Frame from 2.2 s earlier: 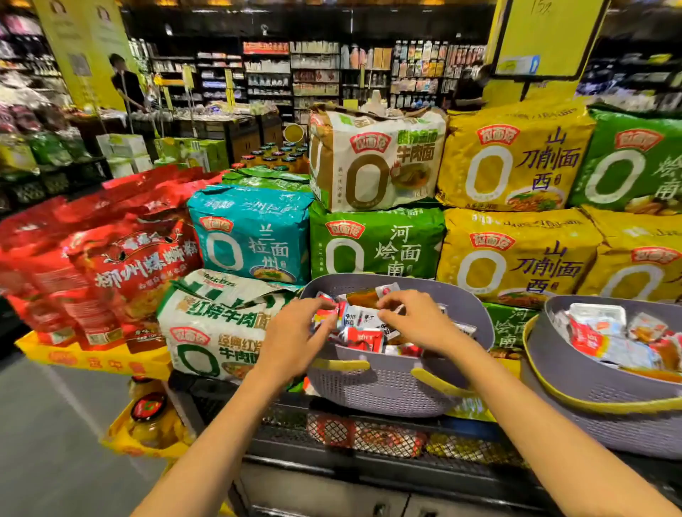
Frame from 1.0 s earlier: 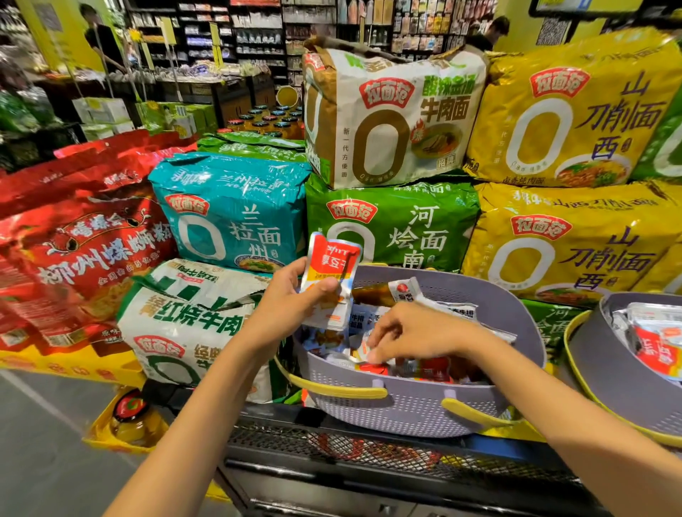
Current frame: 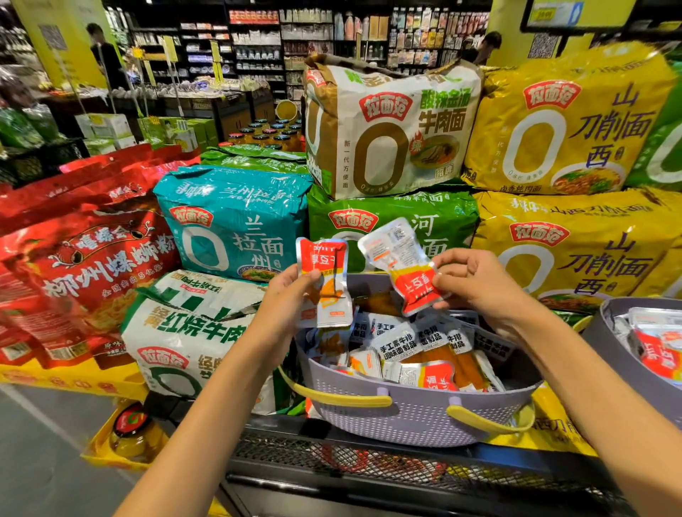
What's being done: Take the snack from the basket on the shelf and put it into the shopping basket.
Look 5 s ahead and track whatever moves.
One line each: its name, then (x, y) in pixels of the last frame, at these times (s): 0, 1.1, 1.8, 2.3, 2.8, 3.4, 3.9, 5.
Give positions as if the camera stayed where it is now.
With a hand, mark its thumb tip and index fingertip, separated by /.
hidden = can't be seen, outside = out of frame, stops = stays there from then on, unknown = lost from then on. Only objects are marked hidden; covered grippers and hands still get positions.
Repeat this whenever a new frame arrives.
bunch of red and white snack packets: (324, 282) (306, 294) (309, 280) (306, 277) (297, 274) (271, 290) (313, 278) (342, 277)
red and white snack packet: hidden hidden (394, 261) (349, 267) hidden hidden hidden hidden
red and white snack packet: hidden hidden (330, 343) (330, 343) (330, 343) (336, 338) (417, 304) (437, 358)
left hand: (319, 265)/(331, 271) (309, 282)/(317, 278) (306, 264)/(318, 271) (305, 260)/(317, 264) (297, 260)/(307, 263) (268, 276)/(280, 279) (308, 264)/(321, 268) (330, 265)/(347, 271)
right hand: (428, 278)/(431, 273) (356, 352)/(366, 339) (411, 267)/(410, 242) (358, 272)/(370, 254) (338, 269)/(343, 269) (332, 343)/(349, 332) (416, 297)/(417, 281) (424, 374)/(427, 348)

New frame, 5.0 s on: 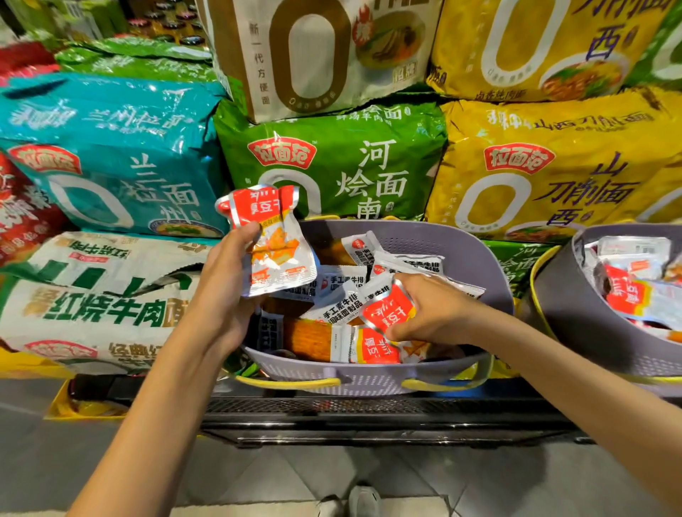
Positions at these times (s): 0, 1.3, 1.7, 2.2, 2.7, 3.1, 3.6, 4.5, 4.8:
bunch of red and white snack packets: (271, 239) (264, 236) (266, 235) (268, 239) (268, 238) (264, 239) (270, 244) outside outside
red and white snack packet: (395, 314) (357, 313) (357, 313) (357, 313) hidden hidden hidden hidden hidden
bunch of red and white snack packets: hidden (408, 245) (412, 248) (367, 306) (344, 317) (336, 318) (386, 268) outside hidden
left hand: (256, 220)/(279, 227) (250, 217)/(270, 224) (251, 218)/(273, 225) (257, 220)/(269, 225) (255, 221)/(271, 225) (255, 223)/(268, 227) (254, 225)/(282, 239) outside unknown
right hand: (381, 335)/(384, 303) (396, 260)/(399, 234) (405, 246)/(402, 224) (349, 291)/(351, 280) (325, 311)/(339, 277) (319, 320)/(328, 298) (375, 247)/(369, 254) unknown

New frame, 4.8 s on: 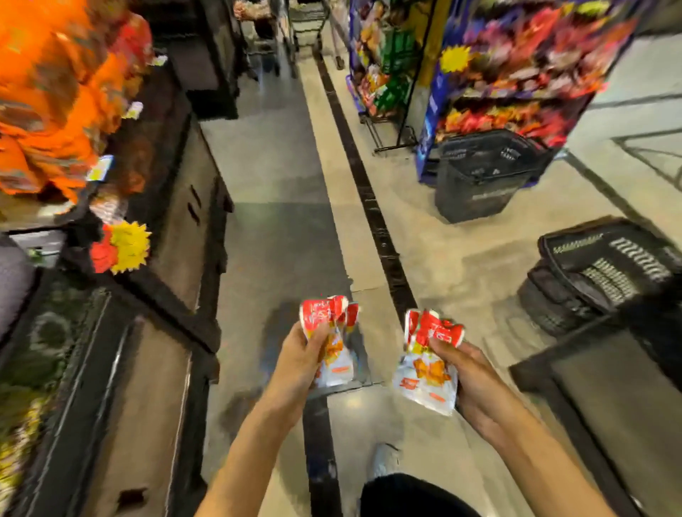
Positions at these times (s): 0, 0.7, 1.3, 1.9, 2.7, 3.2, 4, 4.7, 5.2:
bunch of red and white snack packets: (329, 339) (429, 234) (528, 183) (593, 219) (535, 300) (529, 300) (550, 284) (562, 264) (562, 264)
bunch of red and white snack packets: (428, 360) (513, 236) (578, 214) (632, 235) (546, 309) (543, 310) (545, 303) stops
left hand: (326, 316)/(332, 328) (438, 213)/(434, 219) (545, 171)/(538, 173) (609, 212)/(601, 211) (543, 298)/(538, 294) (537, 297)/(530, 296) (555, 279)/(550, 280) (616, 178)/(618, 181) (612, 179)/(619, 184)
right hand: (426, 342)/(409, 336) (517, 225)/(511, 224) (589, 209)/(585, 212) (630, 233)/(630, 235) (545, 304)/(543, 309) (546, 309)/(548, 314) (566, 295)/(569, 302) (650, 204)/(656, 208) (627, 200)/(636, 209)

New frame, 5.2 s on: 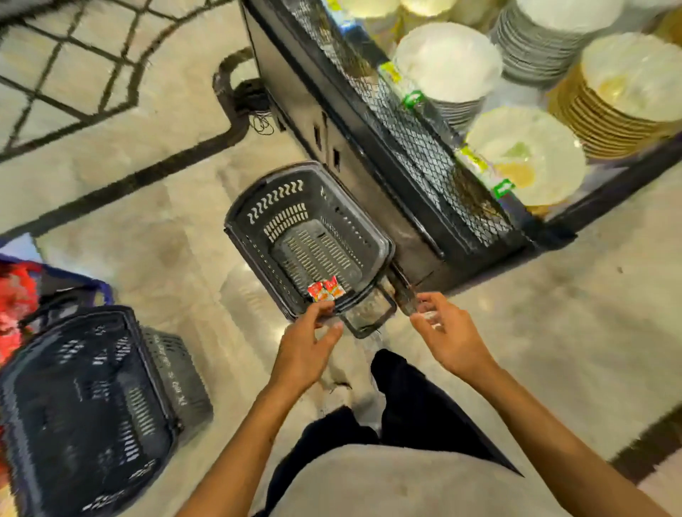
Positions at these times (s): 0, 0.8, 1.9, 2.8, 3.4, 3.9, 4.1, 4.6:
left hand: (342, 320)/(336, 301) outside outside unknown
right hand: (410, 314)/(411, 297) outside outside unknown

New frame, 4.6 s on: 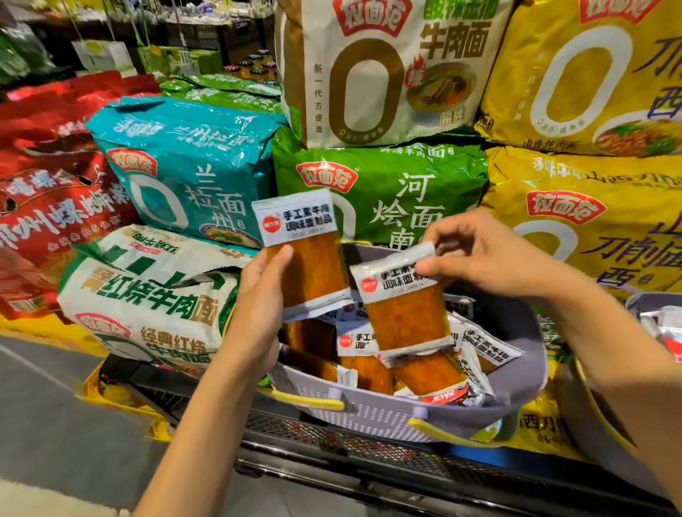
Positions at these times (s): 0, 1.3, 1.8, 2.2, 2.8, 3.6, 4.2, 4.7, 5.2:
orange snack packs with white labels: (304, 256) (313, 264) (337, 282) (322, 267) (323, 272) (304, 255) (281, 244) stops
orange snack pack with white label: (428, 371) (419, 293) (343, 284) hidden hidden hidden hidden hidden hidden
red and white snack packet: hidden hidden hidden hidden hidden (417, 312) (351, 333) (379, 365) (379, 365)
left hand: (289, 243)/(303, 238) (300, 250)/(302, 229) (342, 271)/(337, 245) (323, 256)/(314, 236) (322, 263)/(320, 241) (309, 245)/(296, 232) (276, 237)/(270, 220) stops
right hand: (407, 274)/(422, 269) (425, 244)/(428, 260) (364, 227)/(358, 228) (422, 362)/(418, 354) (428, 404)/(431, 406) (407, 281)/(402, 288) (349, 308)/(341, 272) (410, 403)/(405, 393) (425, 363)/(427, 372)

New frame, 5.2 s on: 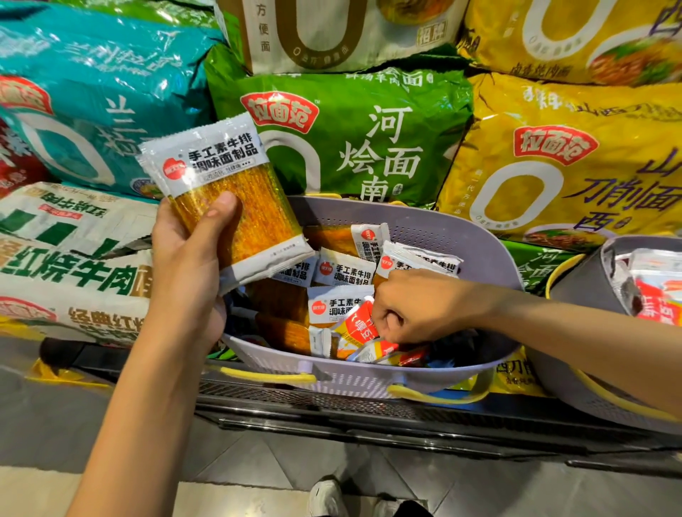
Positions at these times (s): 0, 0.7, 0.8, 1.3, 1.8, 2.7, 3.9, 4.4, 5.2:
orange snack packs with white labels: (229, 203) (228, 203) (222, 198) (127, 189) (160, 212) (160, 221) (228, 202) (220, 196) (208, 193)
red and white snack packet: (357, 327) (369, 332) (358, 321) (287, 305) (301, 304) (302, 262) (294, 289) (294, 289) hidden
red and white snack packet: hidden hidden hidden hidden hidden hidden (393, 345) (366, 258) (303, 296)
left hand: (224, 193)/(211, 174) (221, 190)/(205, 170) (216, 188)/(205, 169) (116, 176)/(102, 154) (150, 198)/(138, 189) (149, 206)/(141, 192) (233, 194)/(203, 172) (216, 187)/(190, 162) (200, 184)/(174, 164)
right hand: (401, 322)/(404, 331) (363, 308)/(364, 303) (359, 284)/(351, 287) (275, 247)/(257, 256) (322, 302)/(301, 275) (294, 241)/(304, 248) (397, 316)/(400, 326) (353, 229)/(356, 233) (294, 284)/(331, 266)

